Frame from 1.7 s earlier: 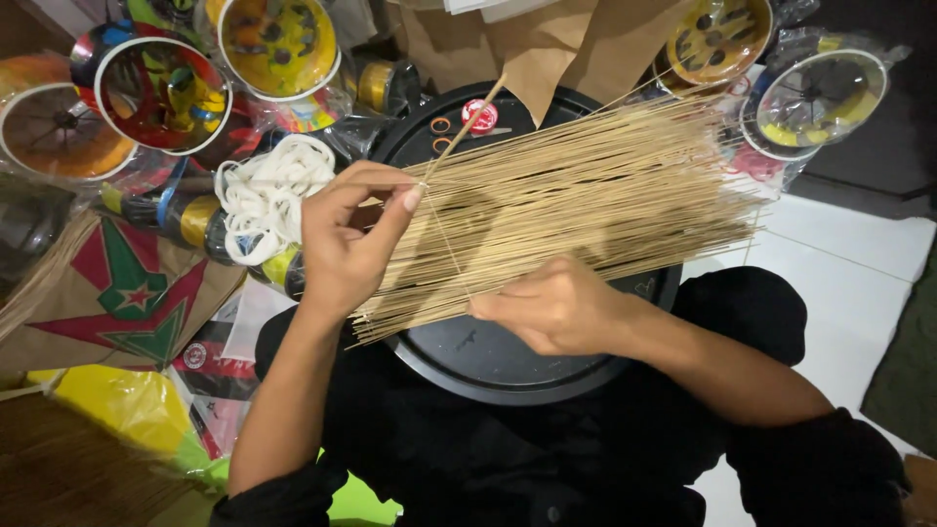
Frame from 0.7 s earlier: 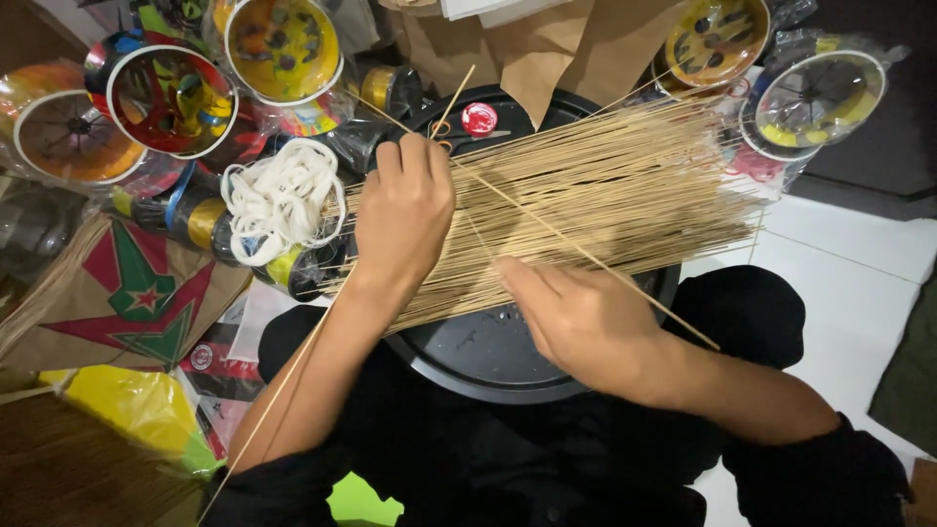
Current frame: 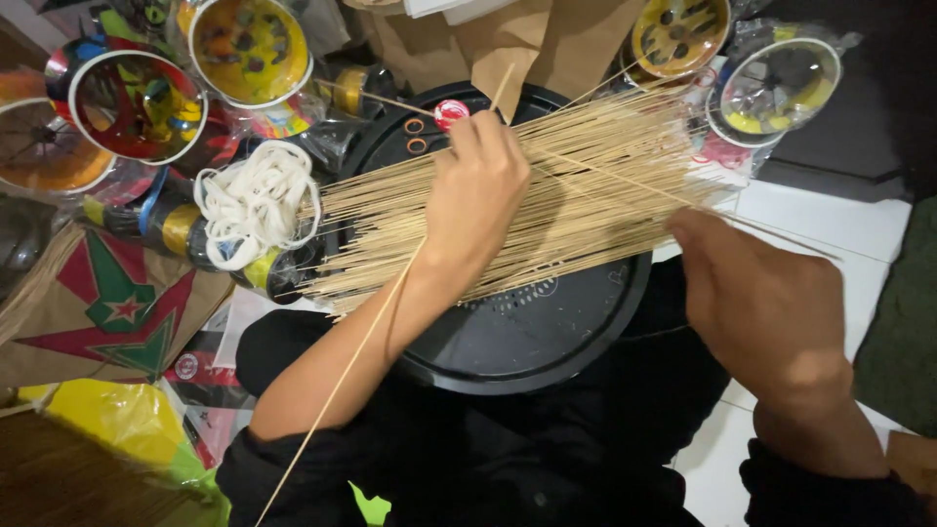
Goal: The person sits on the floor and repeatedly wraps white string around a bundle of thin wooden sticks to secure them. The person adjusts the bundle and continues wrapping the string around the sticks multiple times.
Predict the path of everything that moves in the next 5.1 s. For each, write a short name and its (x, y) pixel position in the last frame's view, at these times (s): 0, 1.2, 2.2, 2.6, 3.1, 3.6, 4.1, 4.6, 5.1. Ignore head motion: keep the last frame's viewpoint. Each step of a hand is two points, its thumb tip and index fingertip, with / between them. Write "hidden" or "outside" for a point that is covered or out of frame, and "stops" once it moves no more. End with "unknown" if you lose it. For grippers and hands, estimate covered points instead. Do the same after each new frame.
crossed pair of thin bamboo sticks: (483, 130) (352, 178) (370, 167) (397, 194) (408, 210) (419, 224) (422, 231) (419, 226) (416, 218)
thin white string: (593, 183) (469, 158) (562, 176) (542, 136) (426, 220) (434, 195) (425, 218) stops
left hand: (487, 137)/(480, 141) (344, 196)/(341, 186) (362, 183)/(356, 165) (382, 213)/(382, 187) (403, 220)/(400, 211) (410, 236)/(409, 225) (412, 240)/(412, 234) (406, 241)/(410, 230) (405, 227)/(404, 215)
right hand: (696, 235)/(689, 216) (598, 131)/(586, 143) (791, 161)/(757, 182) (707, 112)/(693, 73) (442, 231)/(423, 225) (459, 169)/(447, 175) (430, 207)/(421, 207) (419, 242)/(413, 238) (414, 244)/(417, 253)

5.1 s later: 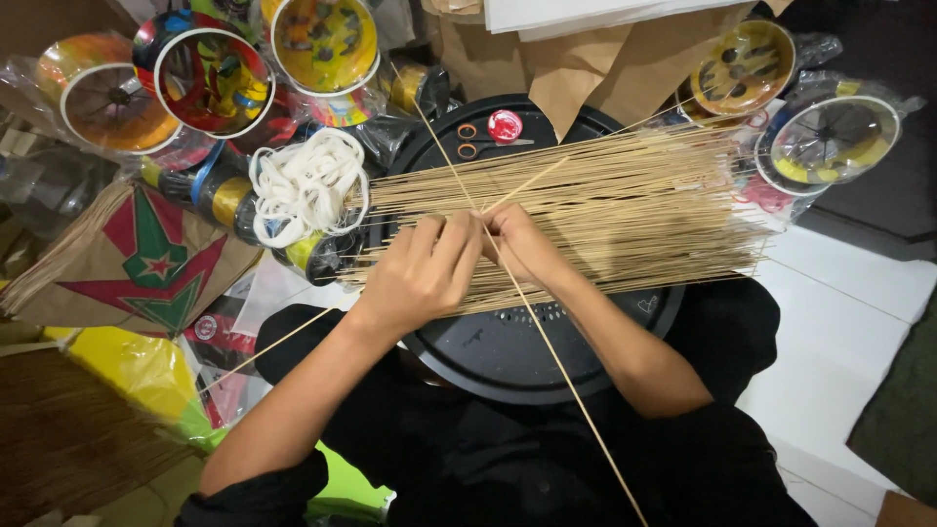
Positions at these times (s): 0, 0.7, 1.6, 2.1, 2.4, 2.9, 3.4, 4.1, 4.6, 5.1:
crossed pair of thin bamboo sticks: (480, 217) (474, 209) (453, 177) (495, 224) (519, 252) (524, 253) (533, 250) (514, 206) (497, 189) (485, 187)
thin white string: (483, 222) (479, 221) (528, 251) (618, 168) (565, 151) (504, 207) (493, 226) (512, 213) (500, 213) (577, 232)
left hand: (470, 225)/(468, 213) (466, 221)/(464, 208) (440, 198)/(443, 188) (476, 239)/(487, 218) (494, 261)/(509, 244) (514, 265)/(518, 257) (521, 267)/(523, 255) (505, 220)/(506, 203) (491, 203)/(490, 185) (463, 202)/(470, 185)
right hand: (458, 240)/(460, 250) (459, 239)/(463, 250) (615, 342)/(596, 317) (771, 103)/(758, 122) (637, 32)/(629, 28) (485, 174)/(476, 174) (455, 213)/(448, 212) (513, 225)/(491, 225) (514, 236)/(488, 227) (699, 295)/(676, 267)

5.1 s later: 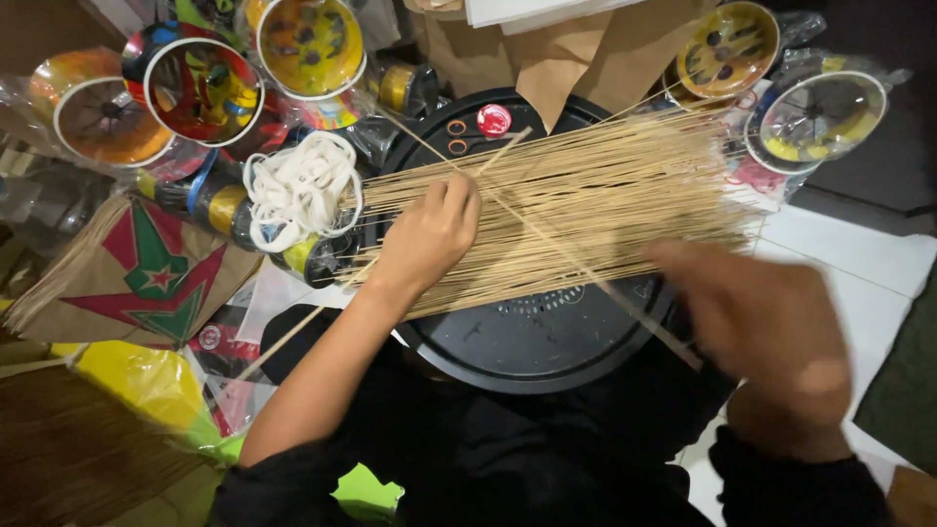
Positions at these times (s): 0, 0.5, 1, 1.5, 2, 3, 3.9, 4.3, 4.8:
crossed pair of thin bamboo sticks: (473, 180) (417, 169) (429, 182) (480, 236) (500, 237) (430, 172) (478, 251) (503, 256) (447, 197)
thin white string: (564, 220) (557, 215) (594, 134) (590, 122) (512, 203) (504, 230) (536, 158) (496, 216) (477, 222)
left hand: (452, 197)/(458, 179) (398, 188)/(403, 170) (408, 199)/(419, 177) (456, 245)/(470, 231) (484, 245)/(490, 241) (419, 176)/(420, 171) (458, 260)/(471, 245) (487, 262)/(492, 258) (428, 199)/(433, 198)
right hand: (685, 276)/(661, 250) (724, 244)/(695, 253) (776, 62)/(750, 84) (701, 9)/(685, 22) (519, 185)/(519, 186) (589, 313)/(575, 287) (587, 82)/(579, 78) (493, 185)/(489, 192) (531, 220)/(498, 214)

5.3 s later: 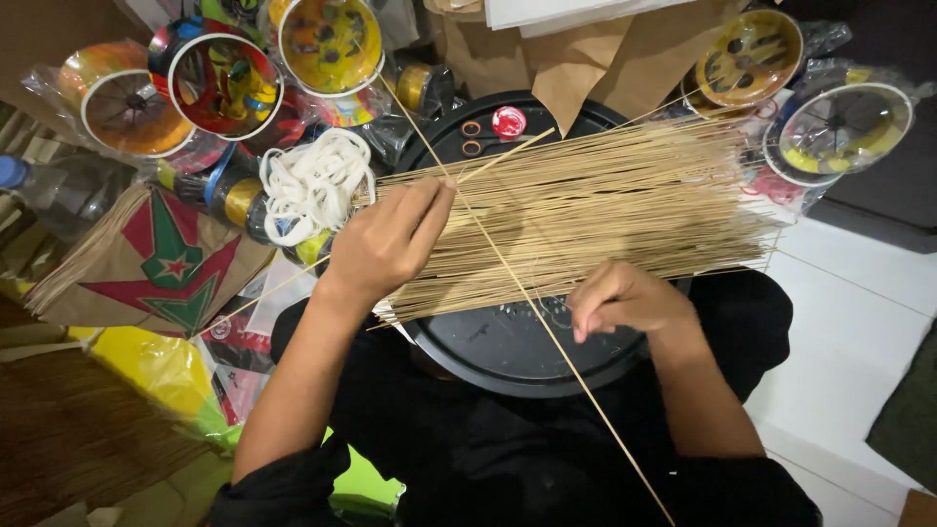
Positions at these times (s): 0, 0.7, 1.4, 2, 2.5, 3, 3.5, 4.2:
crossed pair of thin bamboo sticks: (454, 184) (466, 186) (484, 180) (498, 161) (472, 138) (483, 180) (539, 261) (548, 301)
thin white string: (527, 278) (517, 215) (487, 195) (539, 212) (569, 201) (608, 159) (561, 128) (536, 175)
left hand: (438, 184)/(445, 186) (447, 185)/(454, 189) (471, 183)/(474, 180) (482, 170)/(488, 167) (454, 156)/(462, 134) (462, 194)/(480, 180) (519, 271)/(532, 257) (525, 298)/(539, 290)
right hand: (588, 330)/(581, 339) (550, 235)/(549, 168) (491, 209)/(472, 216) (576, 260)/(571, 257) (681, 261)/(664, 261) (762, 139)/(743, 138) unknown

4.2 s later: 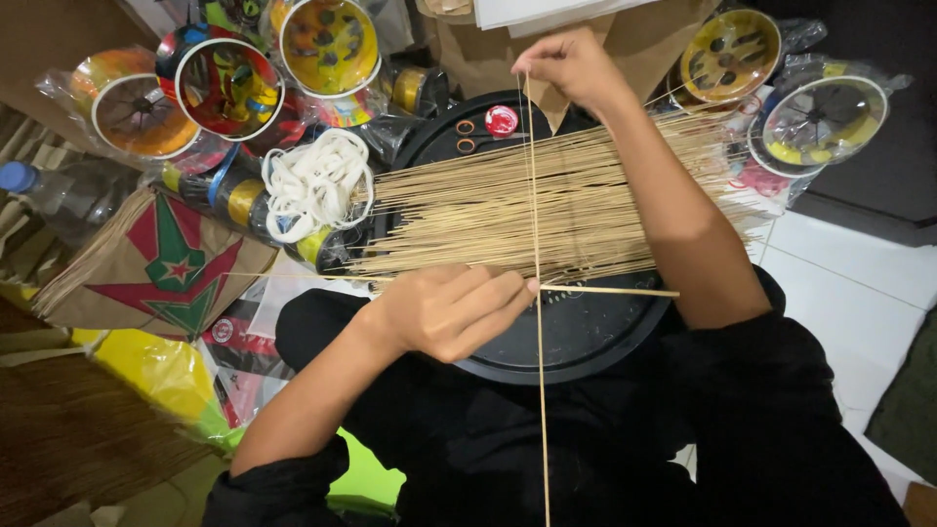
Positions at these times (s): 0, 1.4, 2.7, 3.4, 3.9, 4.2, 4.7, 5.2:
crossed pair of thin bamboo sticks: (537, 287) (478, 176) (533, 289) (516, 269) (484, 212) (484, 208) (446, 161) (504, 239)
thin white string: (527, 173) (489, 209) (581, 168) (520, 199) (491, 222) (490, 230) (549, 227) (625, 129)
left hand: (516, 285)/(528, 277) (465, 181)/(467, 182) (510, 293)/(522, 280) (494, 274)/(503, 265) (473, 221)/(472, 213) (478, 211)/(471, 203) (434, 180)/(437, 169) (486, 251)/(498, 240)
right hand: (519, 68)/(514, 66) (514, 238)/(489, 228) (628, 5)/(636, 10) (528, 134)/(518, 130) (502, 228)/(491, 230) (494, 242)/(481, 245) (665, 304)/(661, 285) outside/(744, 7)

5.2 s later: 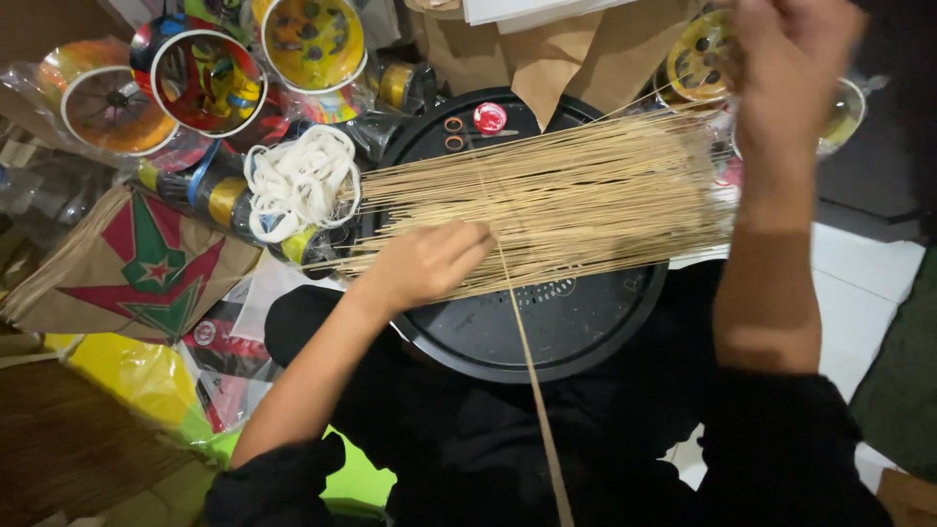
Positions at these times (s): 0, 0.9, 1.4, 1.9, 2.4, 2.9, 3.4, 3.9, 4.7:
crossed pair of thin bamboo sticks: (495, 234) (510, 264) (495, 234) (449, 172) (474, 209) (524, 293) (519, 306) (493, 259) (401, 170)
thin white string: (615, 124) (504, 203) (494, 253) (506, 244) (623, 205) (557, 158) (513, 206) (490, 248) (463, 216)
left hand: (478, 246)/(489, 235) (496, 272)/(505, 264) (483, 239)/(483, 236) (438, 182)/(439, 184) (451, 221)/(462, 209) (503, 297)/(517, 287) (500, 305)/(509, 301) (475, 268)/(488, 257) (394, 184)/(399, 173)
right hand: outside/(729, 6) (515, 188)/(485, 160) (495, 268)/(485, 282) (584, 321)/(563, 301) (809, 197)/(793, 196) outside (507, 113)/(502, 119) (495, 252)/(473, 231) (528, 247)/(512, 251)

